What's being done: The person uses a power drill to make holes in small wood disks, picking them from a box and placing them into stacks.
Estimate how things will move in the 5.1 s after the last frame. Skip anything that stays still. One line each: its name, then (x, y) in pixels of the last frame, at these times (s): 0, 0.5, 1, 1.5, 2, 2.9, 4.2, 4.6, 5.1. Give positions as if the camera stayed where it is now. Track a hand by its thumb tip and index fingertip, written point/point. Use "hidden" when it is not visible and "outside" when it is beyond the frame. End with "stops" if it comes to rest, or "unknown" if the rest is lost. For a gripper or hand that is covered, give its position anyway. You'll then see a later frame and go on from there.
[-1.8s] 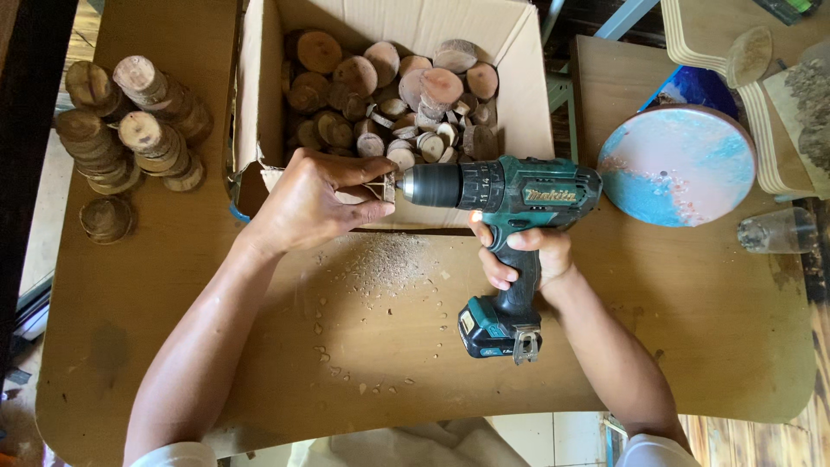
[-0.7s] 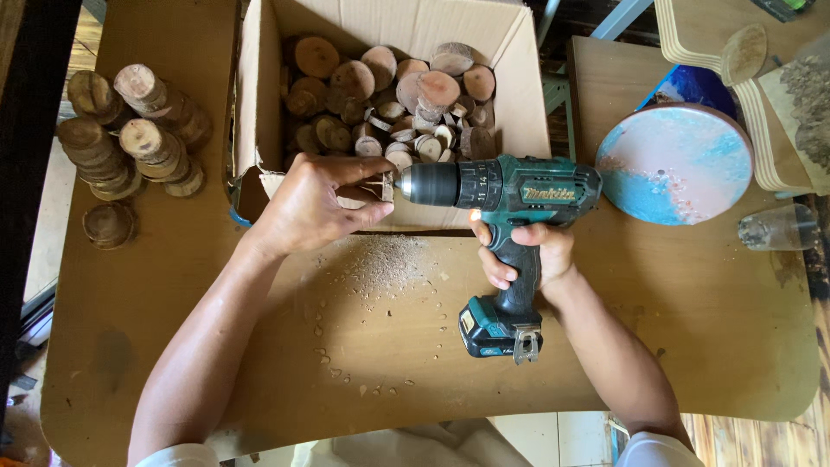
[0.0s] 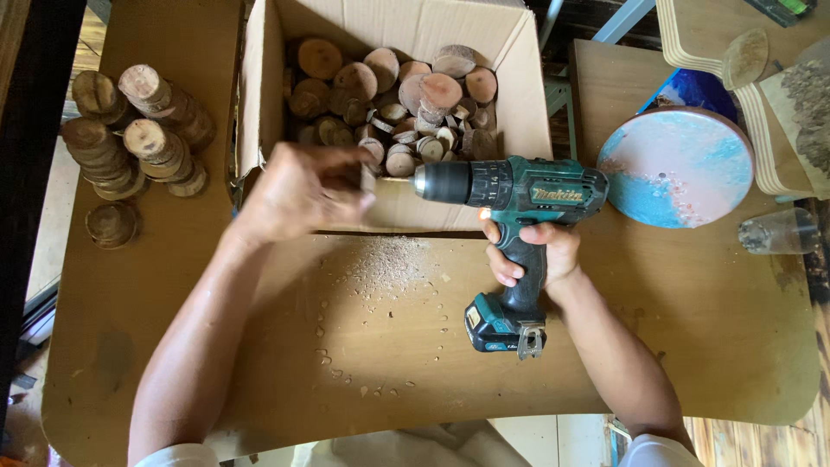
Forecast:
teal and black cordless drill: (525, 214) (531, 206) (530, 205) (530, 206) (523, 205) (525, 203) (534, 200) (534, 201) (534, 207)
pale wood disk: (367, 180) (361, 164) (370, 172) (362, 162) (139, 91) (131, 130) stops
pinkish-brown wood disk: hidden hidden hidden hidden hidden hidden hidden (363, 69) (375, 141)
left hand: (370, 205)/(376, 160) (364, 189)/(362, 168) (374, 196)/(373, 171) (366, 185)/(369, 137) (179, 124)/(147, 55) (147, 154)/(122, 102) (351, 105)/(359, 85) (370, 93)/(364, 81) (376, 161)/(358, 147)
right hand: (532, 228)/(493, 231) (542, 217)/(493, 217) (541, 214)/(492, 217) (538, 215)/(491, 213) (531, 218)/(496, 208) (534, 216)/(490, 203) (536, 219)/(491, 213) stops

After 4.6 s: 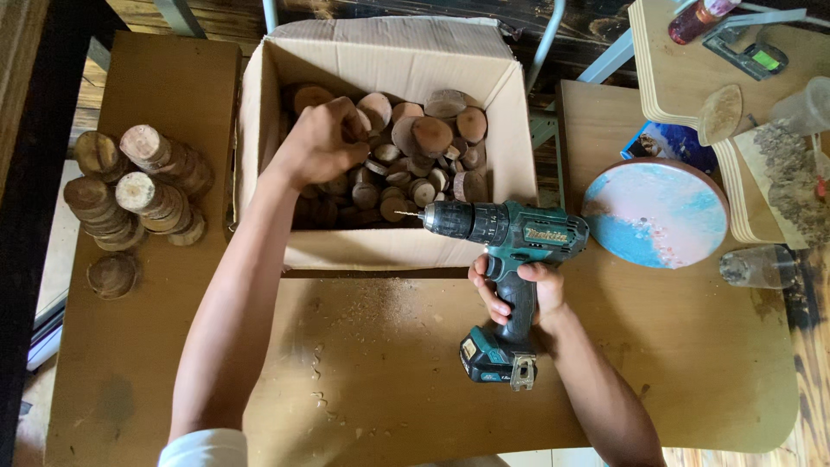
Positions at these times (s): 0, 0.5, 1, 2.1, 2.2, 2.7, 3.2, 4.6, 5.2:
teal and black cordless drill: (520, 253) (520, 259) (518, 259) (518, 282) (518, 282) (517, 283) (519, 291) (510, 264) (509, 265)
pinkish-brown wood disk: (355, 127) (366, 210) (373, 222) (379, 241) (380, 241) (376, 244) (377, 252) (367, 241) (369, 243)
left hand: (362, 150)/(356, 137) (368, 229)/(350, 215) (367, 237)/(382, 197) (373, 255)/(391, 218) (372, 257)/(390, 218) (370, 264)/(388, 226) (371, 273)/(386, 234) (367, 265)/(366, 222) (368, 266)/(370, 228)
right hand: (526, 274)/(479, 270) (520, 282)/(480, 267) (516, 285)/(485, 269) (512, 317)/(481, 294) (512, 317)/(480, 294) (510, 319)/(479, 297) (515, 326)/(480, 304) (512, 296)/(486, 284) (512, 298)/(484, 286)

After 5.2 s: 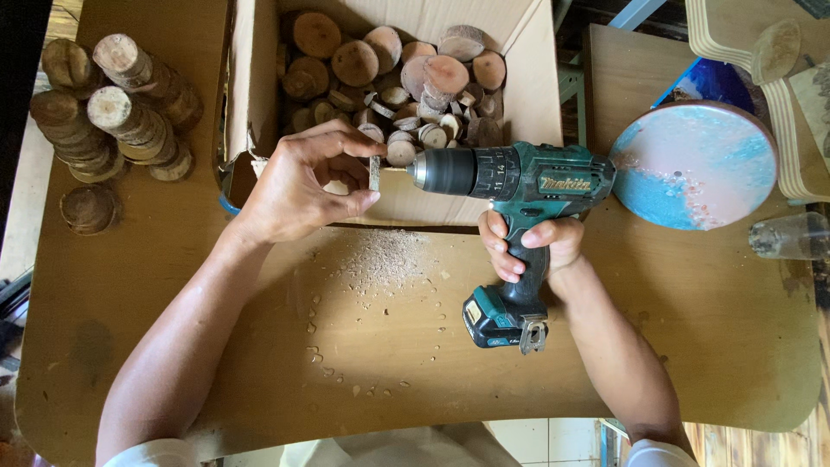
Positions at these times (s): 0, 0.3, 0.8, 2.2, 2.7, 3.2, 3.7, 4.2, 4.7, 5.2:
teal and black cordless drill: (530, 210) (529, 211) (527, 212) (522, 223) (521, 224) (533, 219) (532, 213) (535, 213) (528, 214) (528, 212)
pinkish-brown wood disk: (375, 174) (375, 175) (376, 176) (381, 182) (386, 183) (338, 148) (346, 143) (347, 145) (83, 119) (14, 123)
left hand: (372, 200)/(376, 156) (371, 201)/(375, 156) (371, 201)/(378, 156) (381, 208)/(387, 156) (386, 211)/(393, 160) (335, 181)/(349, 129) (319, 151)/(346, 134) (342, 156)/(347, 126) (107, 151)/(61, 85) (27, 146)/outside
right hand: (532, 246)/(501, 234) (531, 247)/(502, 235) (531, 249)/(500, 237) (523, 259)/(495, 246) (522, 260)/(493, 247) (532, 255)/(503, 241) (534, 242)/(494, 220) (532, 242)/(484, 211) (528, 243)/(487, 211) (526, 238)/(490, 219)

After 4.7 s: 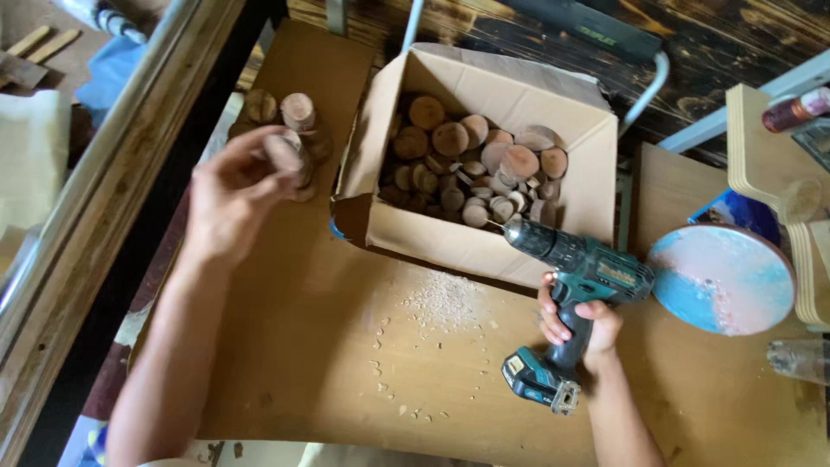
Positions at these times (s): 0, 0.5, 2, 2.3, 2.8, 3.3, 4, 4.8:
pinkish-brown wood disk: (284, 154) (232, 147) (265, 104) stops
light tan wood disk: hidden hidden hidden hidden hidden hidden (482, 191) (475, 221)
left hand: (297, 180)/(285, 132) (241, 165)/(225, 134) (282, 108)/(270, 66) (426, 162)/(428, 126) (463, 175)/(467, 163) (464, 187)/(460, 174) (472, 180)/(464, 183) (464, 219)/(485, 203)
right hand: (581, 313)/(547, 279) (580, 309)/(549, 286) (582, 307)/(549, 290) (580, 316)/(545, 287) (583, 316)/(546, 283) (589, 311)/(551, 286) (587, 311)/(552, 288) (584, 327)/(555, 299)

